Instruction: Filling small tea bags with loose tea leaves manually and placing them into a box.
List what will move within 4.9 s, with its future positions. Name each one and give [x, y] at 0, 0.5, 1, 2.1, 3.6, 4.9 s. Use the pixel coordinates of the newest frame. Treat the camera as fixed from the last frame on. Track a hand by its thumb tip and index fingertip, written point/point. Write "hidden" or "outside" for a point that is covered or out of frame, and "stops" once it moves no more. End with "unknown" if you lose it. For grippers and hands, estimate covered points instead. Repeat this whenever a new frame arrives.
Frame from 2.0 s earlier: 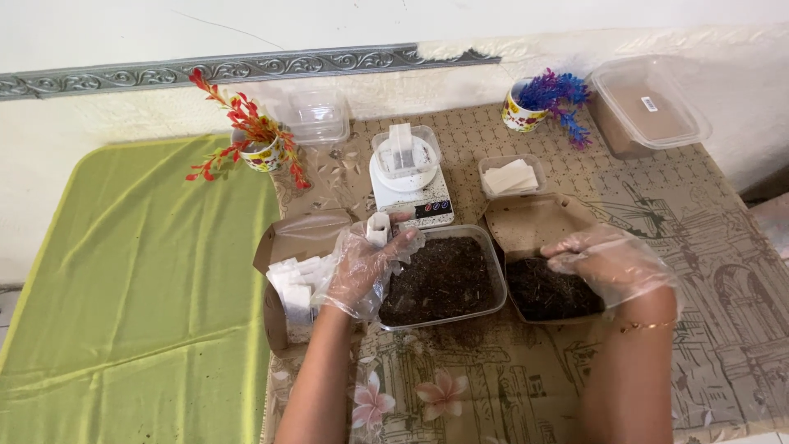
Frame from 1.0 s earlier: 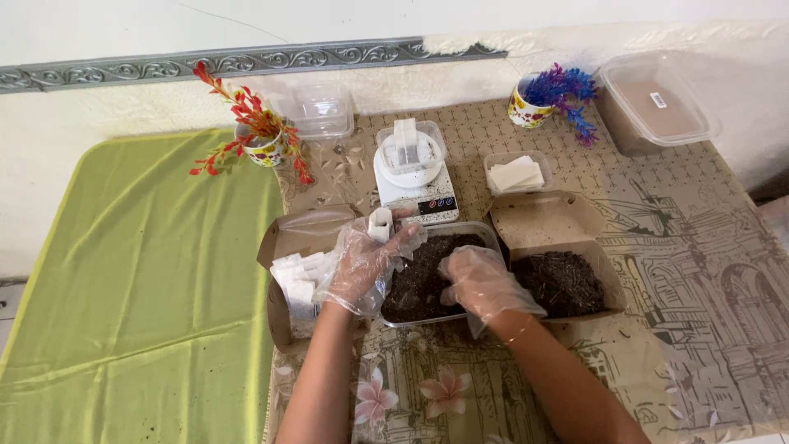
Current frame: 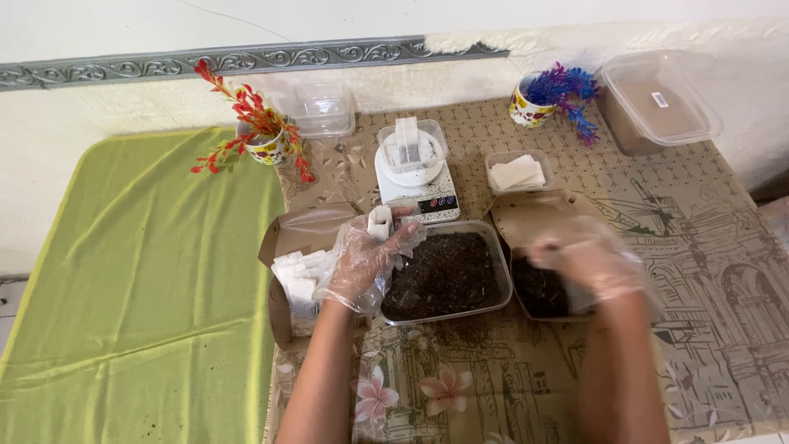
right hand: [535, 253]/[527, 259] [513, 259]/[508, 245] [441, 262]/[439, 261] [459, 243]/[465, 236] [472, 249]/[467, 245] [589, 276]/[572, 265]

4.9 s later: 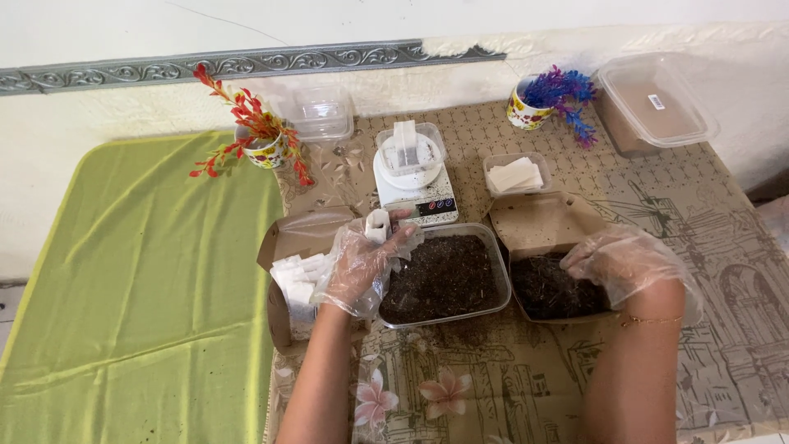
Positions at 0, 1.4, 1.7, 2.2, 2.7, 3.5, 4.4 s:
right hand: [587, 277]/[570, 267] [468, 234]/[471, 231] [460, 247]/[456, 242] [582, 255]/[550, 233] [522, 267]/[509, 261] [457, 304]/[458, 293] [468, 260]/[449, 254]

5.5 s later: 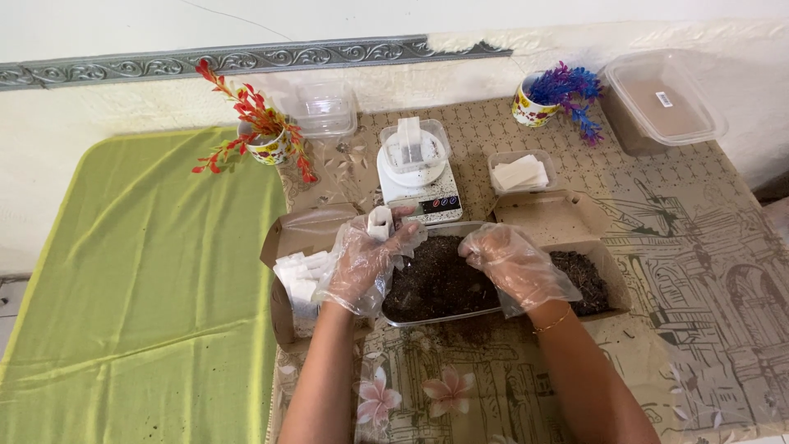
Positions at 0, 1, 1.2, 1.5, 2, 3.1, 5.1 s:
right hand: [461, 256]/[456, 249] [470, 261]/[459, 257] [467, 264]/[457, 255] [461, 259]/[452, 254] [464, 255]/[462, 255] [456, 254]/[451, 252] [523, 242]/[518, 237]

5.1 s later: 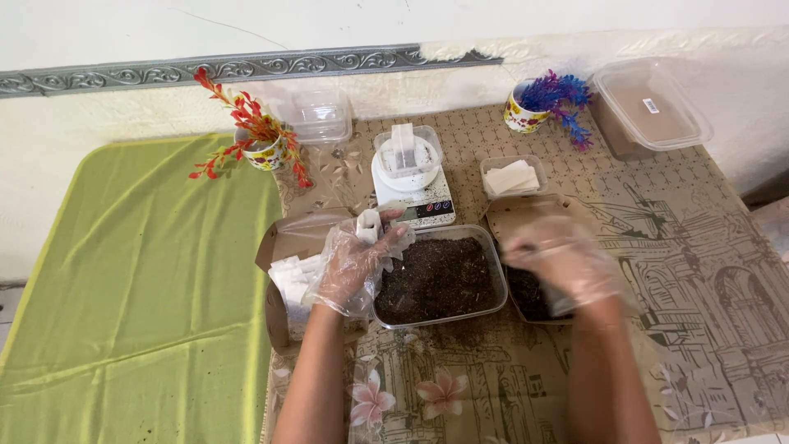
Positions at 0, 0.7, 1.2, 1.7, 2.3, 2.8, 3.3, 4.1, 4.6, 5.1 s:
right hand: [514, 244]/[508, 239] [463, 262]/[458, 256] [472, 271]/[478, 272] [456, 267]/[458, 266] [460, 268]/[460, 262] [597, 278]/[566, 270] [567, 259]/[569, 260] [438, 284]/[452, 291] [451, 262]/[464, 270] [561, 275]/[557, 267]

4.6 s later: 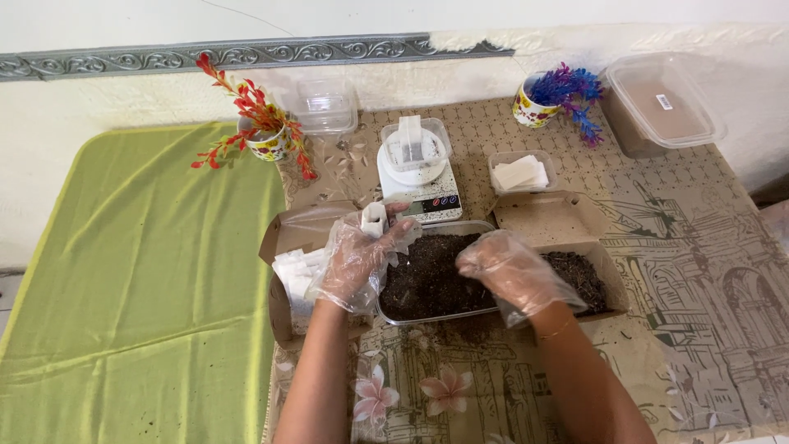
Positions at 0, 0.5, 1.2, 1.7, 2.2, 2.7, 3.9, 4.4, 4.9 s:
small white open tea bag: [374, 220] [375, 220] [375, 222] [376, 220] [374, 220] [376, 221] [432, 259] [436, 266] [419, 249]
left hand: [415, 223]/[406, 211] [413, 224]/[408, 210] [415, 217]/[406, 212] [416, 221]/[408, 207] [410, 223]/[408, 209] [413, 223]/[406, 206] [460, 289]/[448, 279] [461, 290]/[449, 279] [455, 270]/[448, 264]
right hand: [460, 258]/[474, 266] [570, 272]/[566, 265] [459, 265]/[464, 266] [462, 258]/[466, 262] [571, 267]/[570, 265] [466, 262]/[466, 244] [473, 267]/[476, 260] [448, 274]/[452, 265] [456, 259]/[459, 251]

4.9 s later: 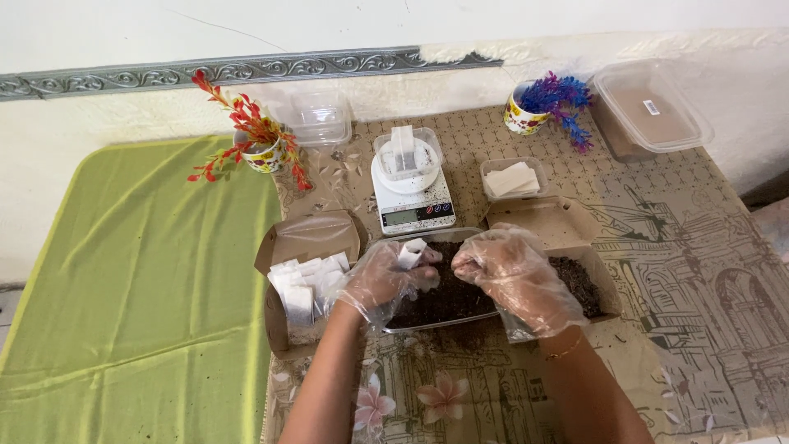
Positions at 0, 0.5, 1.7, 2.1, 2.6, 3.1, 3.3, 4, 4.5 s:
small white open tea bag: [411, 255] [424, 255] [432, 256] [427, 250] [417, 242] [424, 255] [426, 262] [456, 293] [455, 292]
filled white tea bag: [403, 148] [403, 148] [403, 148] [403, 148] [403, 148] [403, 148] [403, 148] [392, 149] [374, 143]
left hand: [446, 275]/[439, 269] [453, 285]/[447, 260] [451, 281]/[448, 269] [450, 272]/[441, 272] [428, 250]/[434, 246] [431, 257]/[432, 264] [430, 265]/[431, 273] [452, 298]/[454, 306] [448, 299]/[447, 307]
right hand: [446, 264]/[449, 256] [430, 254]/[439, 247] [439, 244]/[445, 242] [441, 246]/[447, 242] [444, 269]/[456, 277] [461, 269]/[463, 269] [453, 255]/[462, 262] [393, 156]/[392, 153] [403, 144]/[382, 146]

